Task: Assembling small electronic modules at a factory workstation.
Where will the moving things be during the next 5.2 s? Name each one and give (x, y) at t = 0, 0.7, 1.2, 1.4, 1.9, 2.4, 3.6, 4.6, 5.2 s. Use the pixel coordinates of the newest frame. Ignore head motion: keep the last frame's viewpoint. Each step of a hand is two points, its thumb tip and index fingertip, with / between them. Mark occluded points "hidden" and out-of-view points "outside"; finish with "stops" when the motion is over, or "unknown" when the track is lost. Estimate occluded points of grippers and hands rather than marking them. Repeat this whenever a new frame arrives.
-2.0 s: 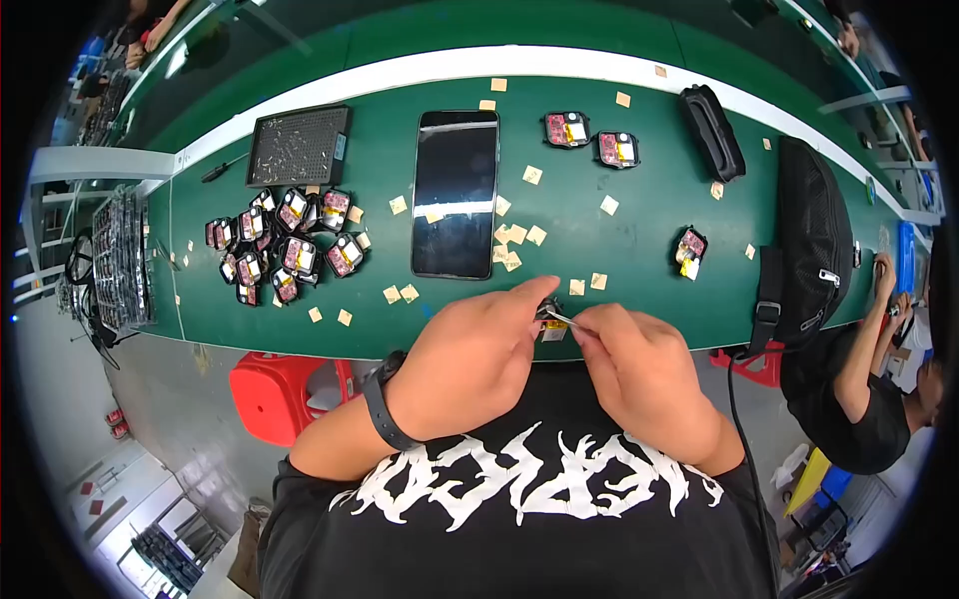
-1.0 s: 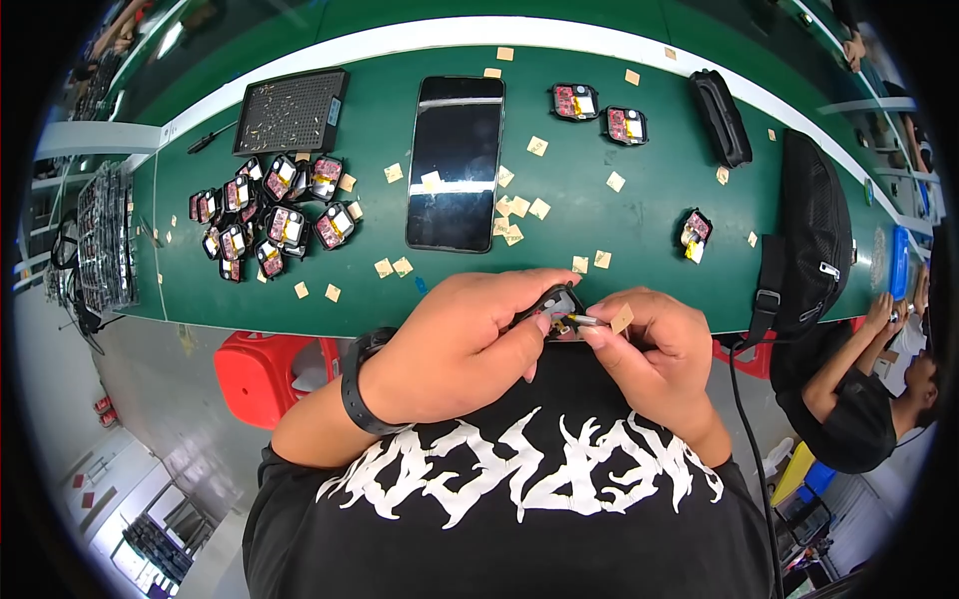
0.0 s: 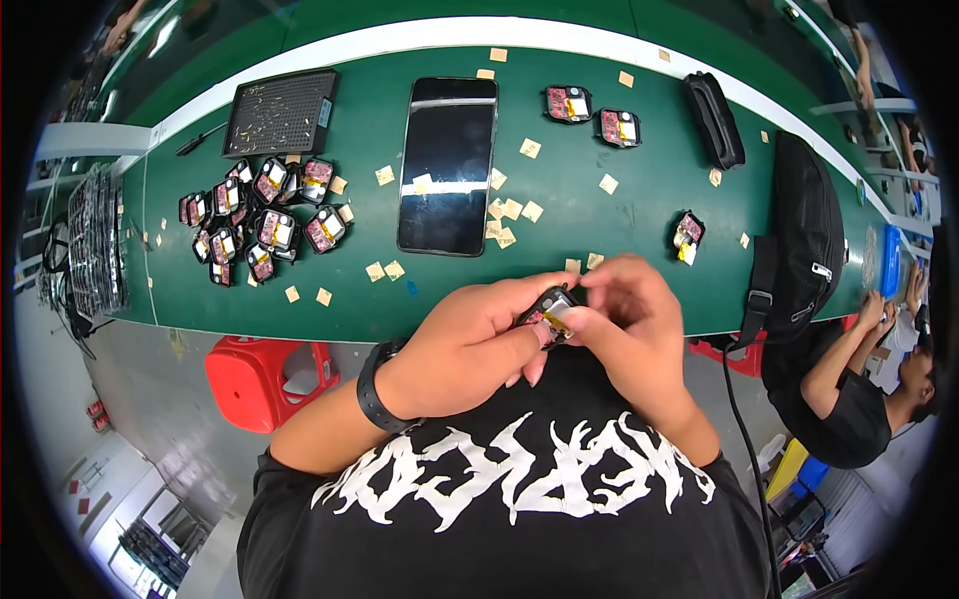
black module with red circuit board: (550, 314) (563, 318) (496, 312) (289, 264) (176, 238) stops
black module with red circuit board: (686, 235) (686, 235) (686, 235) (686, 235) (681, 247) (576, 288) (562, 271) (558, 279) (569, 302)
metal tweezers: hidden hidden hidden hidden hidden (639, 333) (602, 299) (639, 322) hidden
tan adhesive backing square: hidden hidden hidden hidden hidden hidden hidden (634, 312) (652, 252)
left hand: (536, 335)/(569, 285) (542, 334)/(574, 308) (471, 319)/(506, 292) (270, 272)/(283, 237) (168, 234)/(176, 236) (528, 324)/(548, 224) (540, 283)/(552, 253) (556, 289)/(558, 272) (556, 322)/(569, 300)
right hand: (562, 318)/(586, 285) (571, 365)/(550, 346) (515, 359)/(495, 347) (651, 266)/(683, 234) (664, 252)/(695, 220) (579, 316)/(594, 264) (585, 301)/(593, 306) (592, 308)/(599, 296) (587, 297)/(615, 284)

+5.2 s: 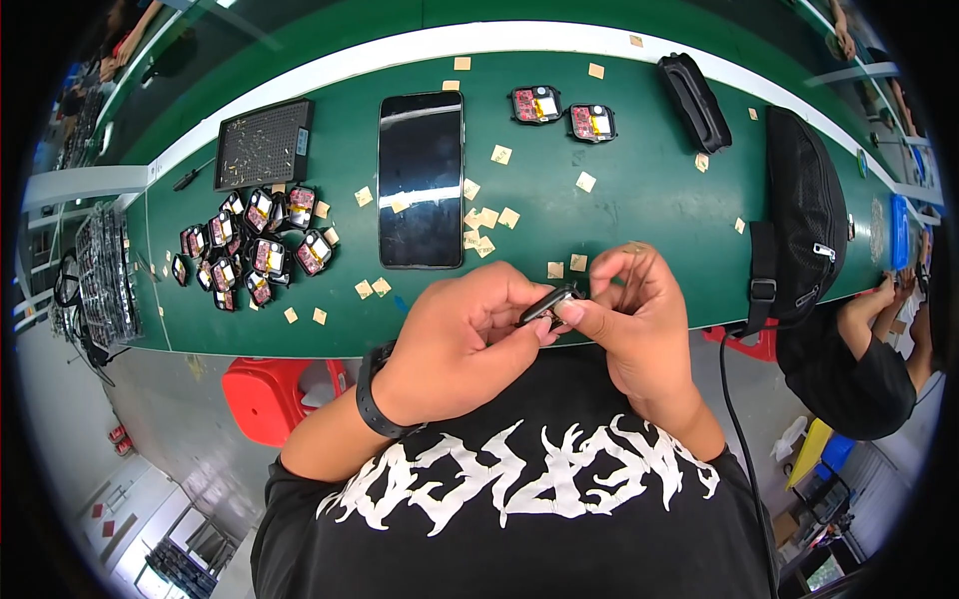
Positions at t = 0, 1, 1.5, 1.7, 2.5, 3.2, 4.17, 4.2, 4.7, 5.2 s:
black module with red circuit board: (548, 307) (529, 313) (523, 316) (523, 321) (525, 329) (527, 340) (527, 337) (527, 337) (524, 342) (523, 346)
metal tweezers: hidden hidden (588, 347) (578, 343) (568, 354) (561, 370) (563, 370) (562, 370) (562, 379) (555, 380)
tan adhesive backing square: (634, 249) (647, 287) (571, 262) stops
left hand: (538, 328)/(550, 305) (502, 334)/(536, 274) (494, 336)/(530, 274) (488, 343)/(532, 280) (500, 351)/(541, 287) (500, 364)/(543, 297) (503, 369)/(540, 293) (504, 369)/(540, 293) (504, 373)/(538, 300) (503, 377)/(538, 302)
right hand: (569, 300)/(597, 285) (624, 334)/(651, 352) (618, 353)/(615, 331) (610, 361)/(602, 331) (583, 359)/(581, 339) (591, 384)/(582, 359) (587, 381)/(577, 352) (587, 381)/(577, 352) (595, 391)/(588, 362) (586, 390)/(578, 361)

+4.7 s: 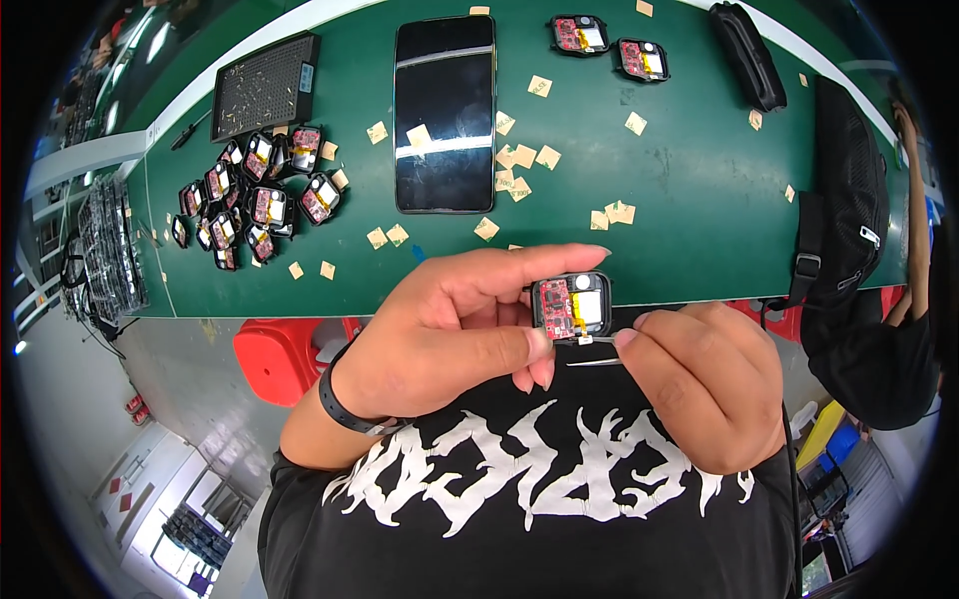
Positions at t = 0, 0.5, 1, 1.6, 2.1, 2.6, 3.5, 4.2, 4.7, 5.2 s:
black module with red circuit board: (571, 305) (570, 311) (568, 310) (567, 312) (567, 316) (567, 320) (564, 322) (567, 337) stops
metal tweezers: (608, 350) (600, 350) (598, 351) (595, 353) (593, 354) (592, 357) (591, 355) (583, 367) (585, 370) (585, 375)
left hand: (542, 341)/(583, 255) (540, 346)/(583, 257) (538, 346)/(582, 259) (534, 347)/(580, 264) (536, 354)/(582, 270) (536, 352)/(581, 270) (536, 355)/(575, 278) (540, 368)/(581, 297) (538, 368)/(576, 294) (538, 371)/(583, 300)
right hand: (643, 365)/(642, 332) (633, 363)/(630, 331) (635, 366)/(631, 332) (630, 366)/(625, 333) (630, 373)/(623, 332) (621, 366)/(618, 338) (620, 371)/(616, 335) (623, 388)/(611, 346) (623, 384)/(612, 349) (625, 392)/(613, 355)

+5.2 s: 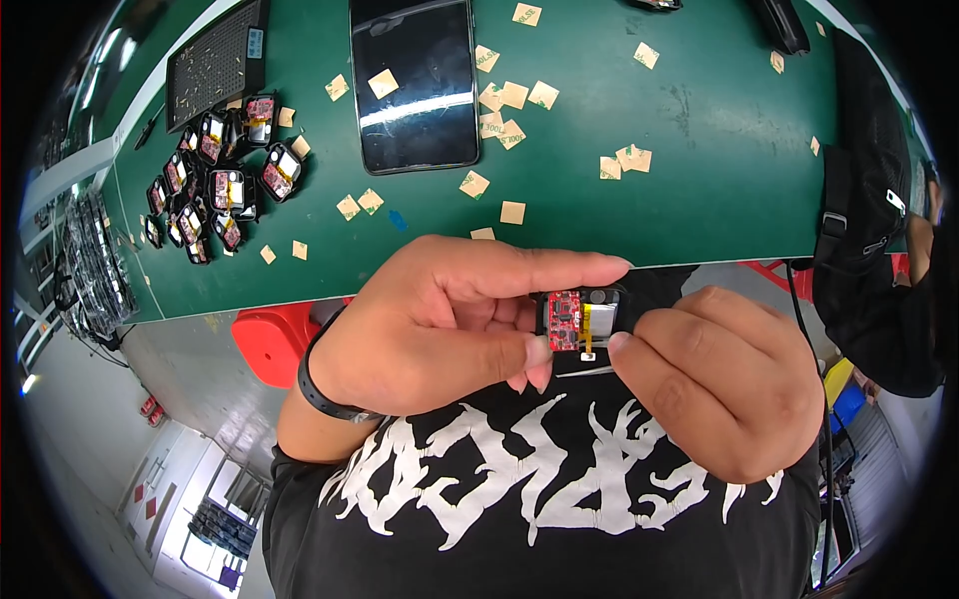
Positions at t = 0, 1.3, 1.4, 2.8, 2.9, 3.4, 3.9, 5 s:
black module with red circuit board: (581, 319) (559, 297) (558, 297) (565, 308) (562, 311) (559, 320) (549, 302) (534, 303)
metal tweezers: (602, 358) (582, 340) (582, 340) (592, 348) (589, 350) (581, 358) (579, 343) (556, 335)
left hand: (546, 356)/(596, 266) (490, 316)/(563, 239) (489, 316)/(563, 240) (499, 329)/(566, 245) (500, 330)/(567, 246) (499, 336)/(570, 261) (516, 320)/(561, 254) (485, 320)/(551, 242)
right hand: (649, 374)/(637, 335) (628, 368)/(615, 319) (627, 367)/(614, 319) (628, 373)/(619, 327) (628, 372)/(616, 329) (620, 378)/(609, 340) (625, 374)/(614, 327) (621, 364)/(584, 318)

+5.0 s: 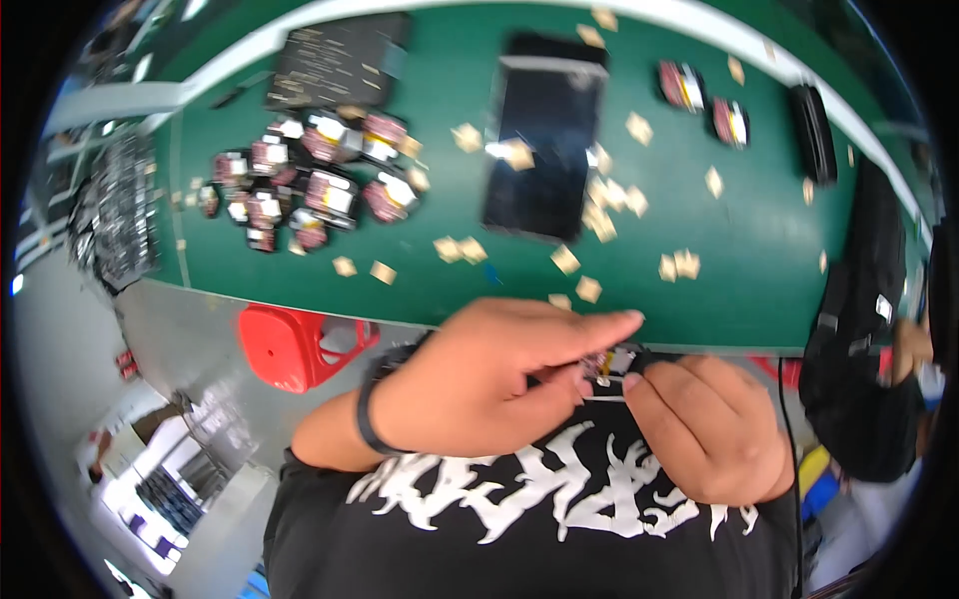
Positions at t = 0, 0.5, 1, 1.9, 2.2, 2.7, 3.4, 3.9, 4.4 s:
black module with red circuit board: (607, 362) (338, 209) (218, 189) hidden hidden hidden (225, 204) stops
metal tweezers: (617, 389) (758, 276) (727, 241) (637, 291) (649, 259) (679, 285) (701, 303) (691, 298) (634, 304)
left hand: (569, 369)/(636, 321) (314, 229)/(307, 186) (219, 195)/(209, 183) (644, 311)/(617, 328) (654, 289)/(623, 311) (665, 306)/(649, 303) (674, 319)/(658, 310) (670, 317)/(657, 313) (629, 323)/(614, 317)
right hand: (658, 417)/(645, 379) (743, 276)/(749, 249) (732, 272)/(741, 250) (813, 388)/(807, 384) (896, 252)/(907, 263) (888, 246)/(894, 255) (904, 253)/(911, 260) (790, 277)/(814, 222) (671, 297)/(667, 262)

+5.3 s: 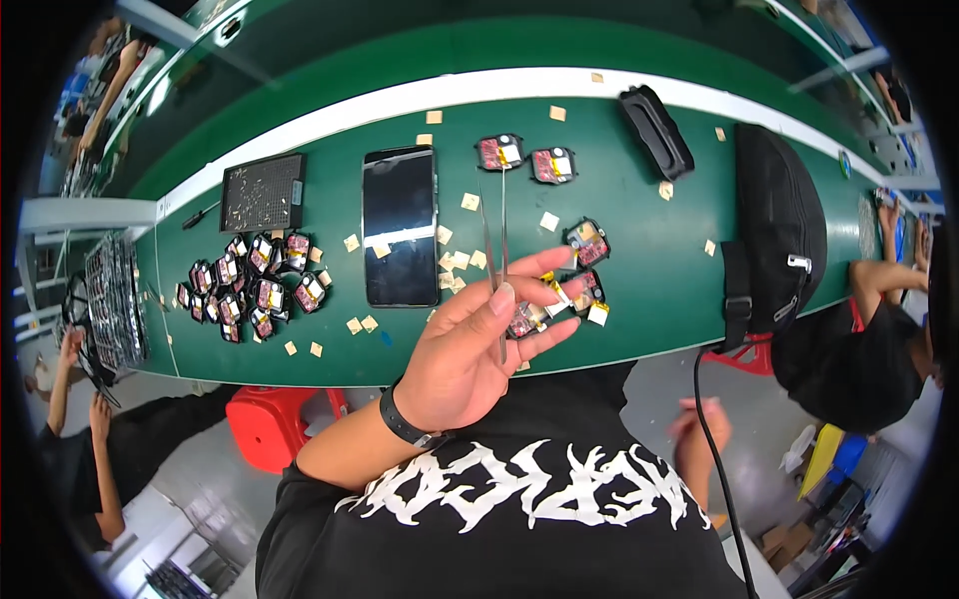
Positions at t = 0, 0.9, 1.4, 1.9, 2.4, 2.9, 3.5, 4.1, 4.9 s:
metal tweezers: (498, 270) hidden hidden (554, 349) (562, 353) (595, 384) (608, 367) (602, 359) (629, 317)
black module with red circuit board: (524, 319) (495, 343) (506, 340) (507, 340) (517, 353) (512, 357) (517, 355) (528, 348) (397, 344)
tan adhesive backing square: hidden hidden hidden hidden hidden (573, 389) (595, 352) (597, 336) (605, 294)
left hand: (501, 291)/(555, 305) (497, 361)/(493, 261) (505, 356)/(516, 320) (492, 356)/(501, 319) (505, 365)/(516, 337) (504, 366)/(529, 345) (504, 367)/(525, 346) (517, 369)/(536, 336) (409, 342)/(415, 339)
right hand: (713, 396)/(689, 400) (548, 356)/(551, 321) (537, 364)/(538, 355) (546, 368)/(537, 359) (550, 373)/(549, 370) (542, 403)/(549, 357) (551, 376)/(548, 355) (543, 362)/(541, 351) (594, 323)/(616, 276)

